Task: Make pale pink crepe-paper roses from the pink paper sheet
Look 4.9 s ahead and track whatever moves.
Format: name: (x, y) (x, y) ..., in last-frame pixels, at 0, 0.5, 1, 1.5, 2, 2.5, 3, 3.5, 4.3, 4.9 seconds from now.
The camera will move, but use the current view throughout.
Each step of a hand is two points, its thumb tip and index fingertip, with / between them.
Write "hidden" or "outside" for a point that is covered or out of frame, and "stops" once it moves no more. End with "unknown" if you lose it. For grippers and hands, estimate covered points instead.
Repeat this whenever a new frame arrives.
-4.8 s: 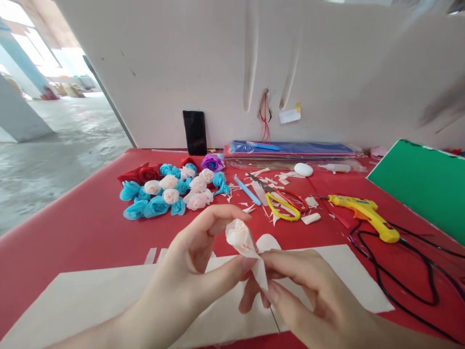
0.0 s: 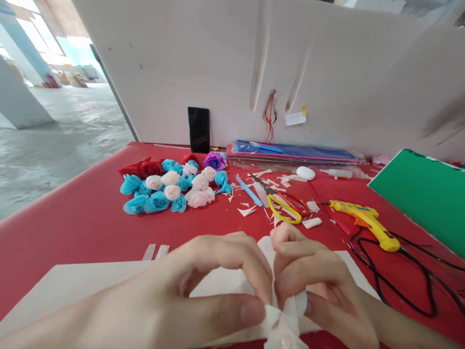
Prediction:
pale pink crepe-paper rose on wire stem: (282, 334) (281, 334) (284, 334) (273, 332) (261, 342) (250, 346) (256, 284) (253, 261) (262, 271) (257, 270)
left hand: (272, 318)/outside (274, 345)/outside (269, 328)/(263, 344) (265, 303)/(266, 324) (250, 329)/(250, 339) (236, 327)/(245, 326) (244, 259)/(242, 287) (244, 249)/(255, 249) (226, 269)/(243, 265) unknown
right hand: (293, 309)/(285, 326) (279, 316)/(285, 330) (284, 315)/(285, 332) (274, 316)/(279, 336) (261, 322)/(264, 344) (264, 315)/(257, 345) (299, 264)/(275, 273) (282, 267)/(269, 284) (279, 276)/(271, 308) (256, 291)/(247, 280)

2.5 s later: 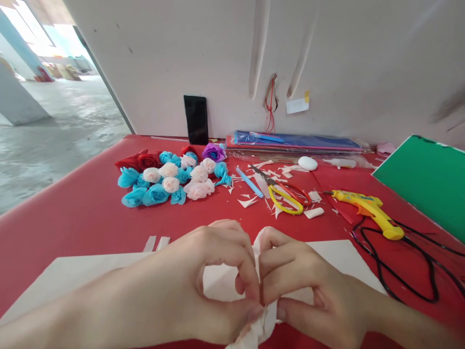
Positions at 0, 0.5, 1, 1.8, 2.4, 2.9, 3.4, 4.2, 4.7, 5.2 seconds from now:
pale pink crepe-paper rose on wire stem: (251, 334) (257, 274) (254, 251) (263, 261) (259, 261) (256, 254) (258, 280) (265, 307) (258, 308) (259, 282)
left hand: (238, 315)/(247, 315) (244, 250)/(242, 278) (244, 239)/(256, 239) (227, 259)/(243, 256) unknown
right hand: (266, 304)/(259, 332) (302, 254)/(277, 263) (285, 257)/(270, 274) (281, 266)/(273, 297) (257, 281)/(248, 270) (290, 271)/(274, 262) (276, 258)/(263, 270) (282, 272)/(264, 266) (278, 270)/(262, 270) (273, 264)/(263, 276)

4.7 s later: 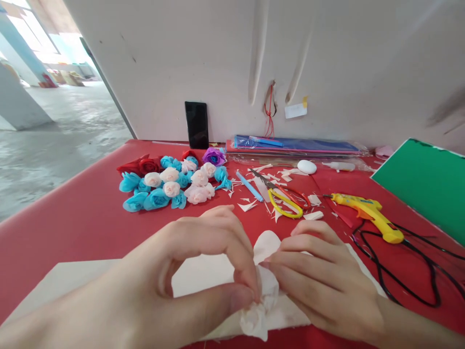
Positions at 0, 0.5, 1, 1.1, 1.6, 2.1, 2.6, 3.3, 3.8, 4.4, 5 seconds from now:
pale pink crepe-paper rose on wire stem: (257, 312) (258, 286) (258, 270) (258, 270) (260, 247) (261, 250) (251, 297) (237, 321) (235, 323) (248, 346) (246, 348)
left hand: (253, 292)/(251, 315) (235, 218)/(248, 240) (258, 239)/(257, 266) (259, 241)/(258, 266) (254, 234)/(258, 241) (252, 233)/(258, 253) (236, 254)/(247, 268) (253, 291)/(242, 309) (256, 285)/(241, 307) outside outside
right hand: (277, 275)/(261, 275) (272, 269)/(263, 280) (271, 266)/(253, 281) (270, 268)/(253, 283) (272, 256)/(262, 282) (288, 254)/(269, 264) (281, 282)/(269, 315) (271, 294)/(269, 336) (262, 306)/outside outside outside

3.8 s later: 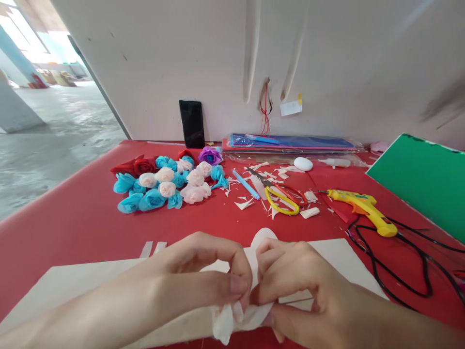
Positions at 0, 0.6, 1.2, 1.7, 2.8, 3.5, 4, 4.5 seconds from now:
pale pink crepe-paper rose on wire stem: (230, 320) (242, 343) (241, 345) (233, 341) (225, 337) (226, 330) (244, 262) (257, 296)
left hand: (250, 282)/(235, 304) outside outside (242, 334)/outside (245, 323)/(224, 326) (260, 296)/(229, 315) (240, 227)/(259, 256) (254, 259)/(263, 282)
right hand: (257, 303)/outside (252, 346)/outside outside (246, 342)/outside outside (244, 331)/outside (262, 263)/(252, 297) (278, 262)/(253, 270)

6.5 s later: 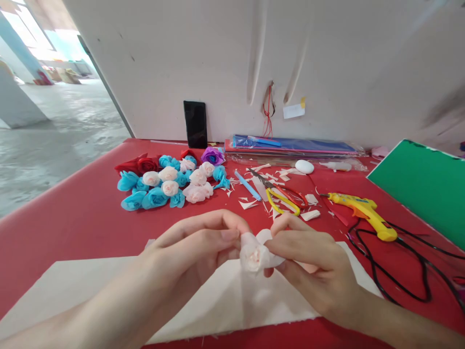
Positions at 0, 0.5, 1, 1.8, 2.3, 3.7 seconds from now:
left hand: (240, 227)/(249, 244) (236, 223)/(254, 241) (235, 226)/(246, 233) (235, 228)/(247, 229) (240, 251)/(251, 233) (278, 266)/(268, 287)
right hand: (269, 253)/(258, 279) (269, 252)/(261, 276) (277, 252)/(262, 259) (279, 255)/(261, 255) (279, 261)/(261, 248) (252, 298)/(231, 333)

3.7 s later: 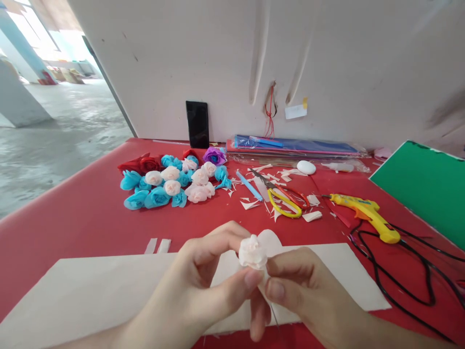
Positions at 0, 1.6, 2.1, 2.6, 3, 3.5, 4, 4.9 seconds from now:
pale pink crepe-paper rose on wire stem: (253, 253) (297, 314) (295, 321) (292, 325) (292, 330) (292, 329) (276, 298) (258, 290)
right hand: (256, 298)/(233, 333) (296, 289)/(286, 276) (294, 291)/(284, 279) (292, 296)/(281, 286) (291, 303)/(282, 292) (282, 311)/(278, 288) (279, 297)/(270, 279) (263, 294)/(257, 281)

